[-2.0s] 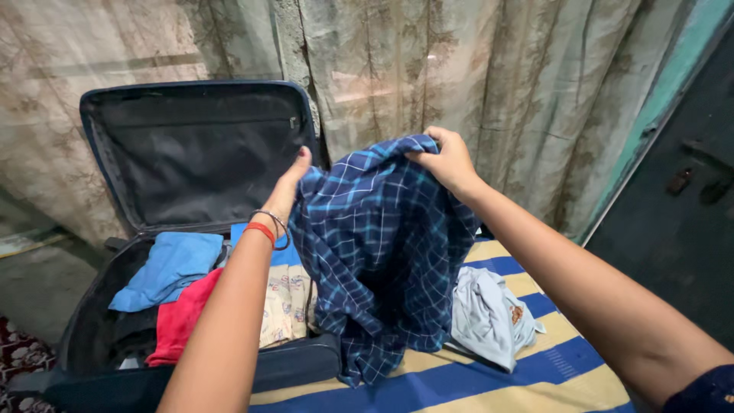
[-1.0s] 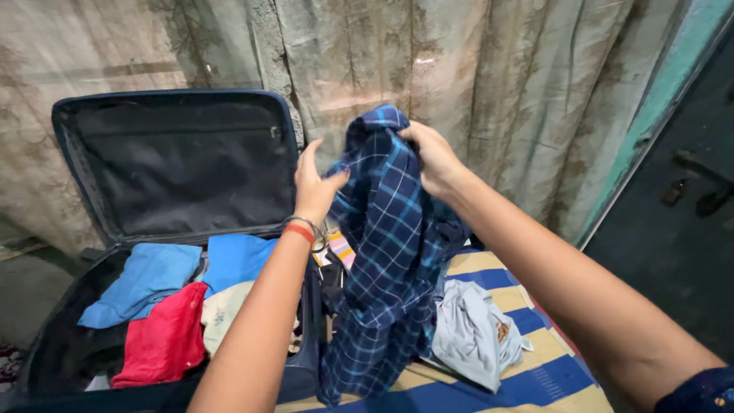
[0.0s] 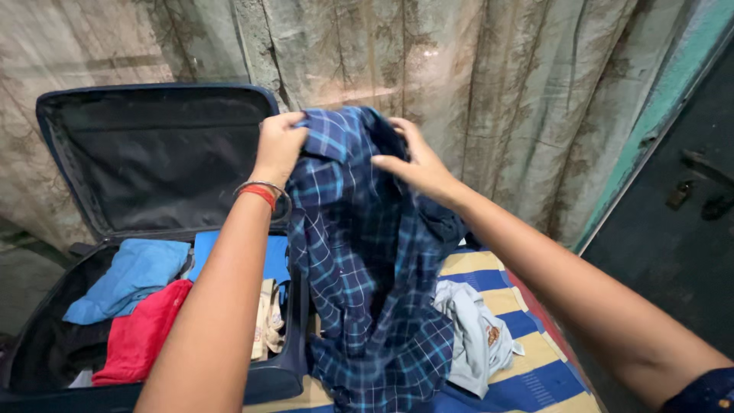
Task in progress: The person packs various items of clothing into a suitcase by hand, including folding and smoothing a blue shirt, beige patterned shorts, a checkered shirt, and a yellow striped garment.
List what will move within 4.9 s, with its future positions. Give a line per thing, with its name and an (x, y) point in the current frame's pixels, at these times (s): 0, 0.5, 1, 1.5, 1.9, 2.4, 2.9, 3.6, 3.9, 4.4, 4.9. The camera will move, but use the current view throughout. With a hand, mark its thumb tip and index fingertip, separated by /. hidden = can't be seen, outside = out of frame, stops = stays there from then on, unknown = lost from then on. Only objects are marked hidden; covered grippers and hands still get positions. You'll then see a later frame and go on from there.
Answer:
blue checkered shirt: (369, 258) (384, 256) (373, 254) (364, 270) (357, 264) (350, 257) (371, 256) (377, 249) (368, 248) (369, 267) (368, 266)
left hand: (307, 126)/(310, 112) (330, 222)/(330, 196) (281, 140)/(283, 146) (336, 159)/(331, 149) (283, 155)/(270, 146) (285, 157)/(285, 151) (314, 216)/(305, 216) (328, 200)/(344, 218) (287, 180)/(291, 171) (290, 185)/(295, 188) (288, 197)/(299, 194)
right hand: (380, 164)/(388, 124) (388, 134)/(380, 130) (382, 141)/(385, 152) (342, 177)/(353, 148) (384, 235)/(381, 235) (359, 227)/(349, 183) (372, 170)/(372, 161) (392, 148)/(386, 147) (410, 148)/(406, 145) (416, 162)/(410, 158) (420, 166)/(412, 165)

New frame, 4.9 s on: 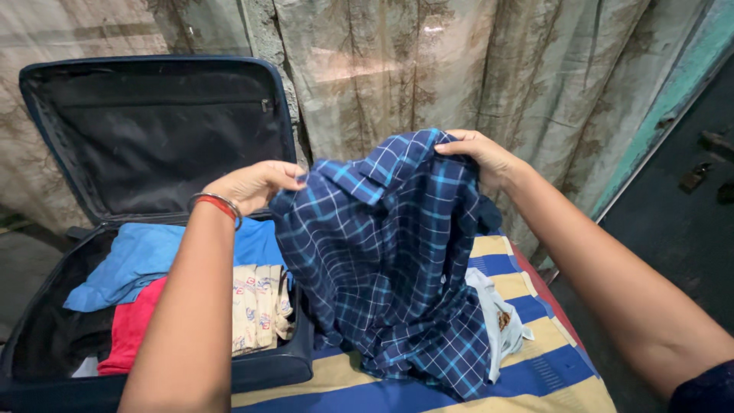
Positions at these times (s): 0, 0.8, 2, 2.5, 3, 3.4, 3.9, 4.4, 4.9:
blue checkered shirt: (384, 252) (384, 258) (372, 268) (398, 232) (380, 224) (368, 219) (379, 228) (376, 299) (382, 284)
left hand: (301, 182)/(312, 179) (328, 164)/(327, 176) (338, 149)/(349, 152) (363, 220)/(363, 217) (320, 218)/(316, 213) (294, 148)/(299, 157) (322, 202)/(325, 204) (358, 208)/(360, 210) (335, 181)/(358, 211)
right hand: (438, 149)/(429, 147) (409, 151)/(410, 156) (370, 174)/(386, 150) (408, 131)/(405, 119) (430, 111)/(431, 103) (451, 98)/(453, 94) (445, 114)/(448, 109) (366, 183)/(374, 222) (382, 184)/(381, 197)

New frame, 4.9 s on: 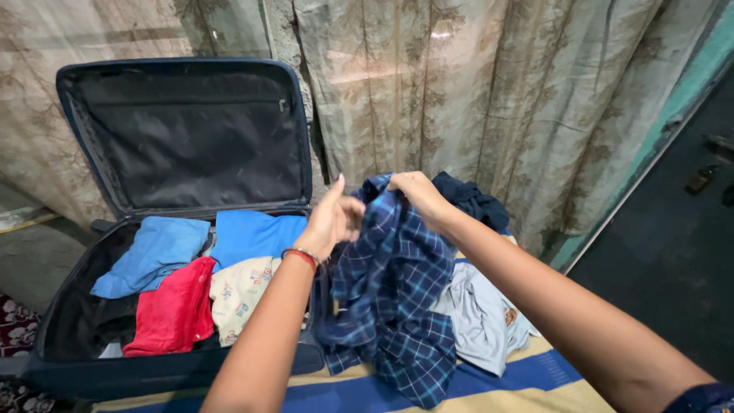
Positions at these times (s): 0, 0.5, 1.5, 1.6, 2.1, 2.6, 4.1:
blue checkered shirt: (388, 281) (370, 293) (377, 278) (373, 280) (361, 266) (354, 270) (421, 197)
left hand: (344, 178)/(366, 208) (355, 190)/(356, 198) (345, 175)/(348, 181) (342, 160)/(349, 168) (334, 147)/(343, 142) (311, 153)/(324, 154) (343, 160)/(345, 159)
right hand: (390, 182)/(389, 195) (385, 245)/(396, 246) (367, 175)/(366, 173) (351, 194)/(347, 185) (407, 171)/(410, 184) (381, 190)/(369, 179) (518, 66)/(505, 69)

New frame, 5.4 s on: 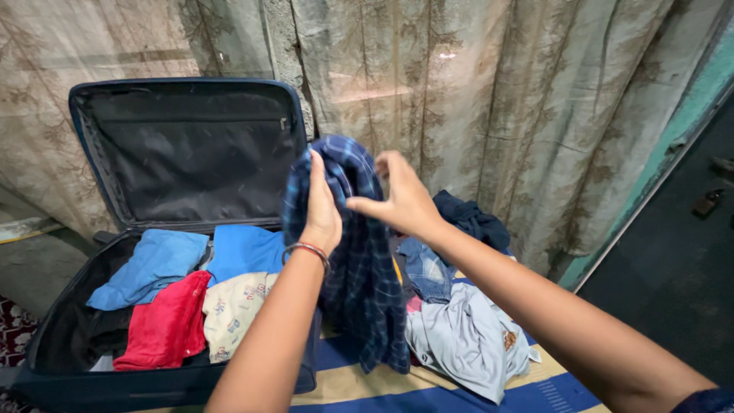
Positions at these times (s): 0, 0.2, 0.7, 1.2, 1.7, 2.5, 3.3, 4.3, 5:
blue checkered shirt: (358, 247) (349, 236) (365, 236) (362, 267) (377, 256) (372, 260) (375, 263) (362, 252) (362, 256)
left hand: (313, 158)/(335, 150) (299, 144)/(311, 134) (327, 156)/(332, 147) (310, 150)/(332, 160) (334, 171)/(348, 174) (321, 176)/(334, 179) (320, 177)/(341, 193) (322, 171)/(328, 171) (315, 174)/(324, 177)
right hand: (353, 203)/(373, 164) (384, 201)/(378, 183) (371, 187)/(374, 178) (382, 174)/(372, 172) (383, 173)/(379, 173) (392, 194)/(385, 196) (386, 200)/(381, 195) (376, 219)/(383, 199) (379, 233)/(373, 211)

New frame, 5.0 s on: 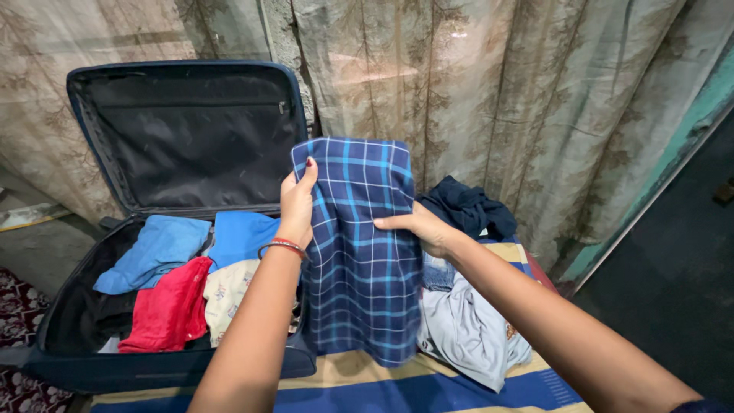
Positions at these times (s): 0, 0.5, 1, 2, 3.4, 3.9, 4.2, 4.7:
blue checkered shirt: (361, 247) (386, 197) (339, 213) (244, 210) (248, 235) (247, 235) stops
left hand: (312, 162)/(322, 165) (360, 207)/(365, 214) (321, 201)/(324, 195) (193, 205)/(198, 203) (225, 243)/(242, 218) (249, 243)/(238, 216) stops
right hand: (378, 224)/(373, 200) (390, 172)/(382, 176) (359, 195)/(353, 206) (269, 222)/(270, 207) (246, 234)/(255, 216) (248, 235)/(269, 212) (257, 236)/(270, 218) (259, 246)/(270, 224)

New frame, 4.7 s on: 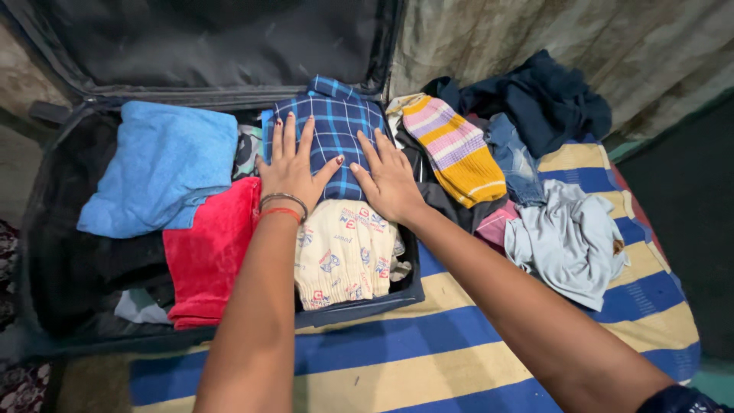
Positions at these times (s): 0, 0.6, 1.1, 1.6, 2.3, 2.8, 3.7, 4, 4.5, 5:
blue checkered shirt: (327, 141) (343, 147) stops
yellow striped knit garment: (453, 149) (453, 149) (443, 149) (440, 150) (480, 146) (464, 128) (487, 129) (490, 132) (496, 128) (492, 124)
left hand: (339, 162)/(309, 118) (355, 159)/(325, 131) (474, 184)/(455, 162) (480, 210)/(477, 182) (544, 139)/(533, 129) (525, 68)/(527, 60) (513, 73)/(511, 77) (558, 72)/(565, 69) (573, 71)/(563, 69) (550, 71)/(550, 71)
right hand: (355, 169)/(363, 133) (448, 144)/(433, 135) (501, 175)/(493, 167) (523, 204)/(513, 186) (567, 116)/(560, 116) (582, 133)/(572, 110) (655, 75)/(643, 77) (613, 93)/(609, 86) (632, 99)/(613, 79) (627, 127)/(608, 109)

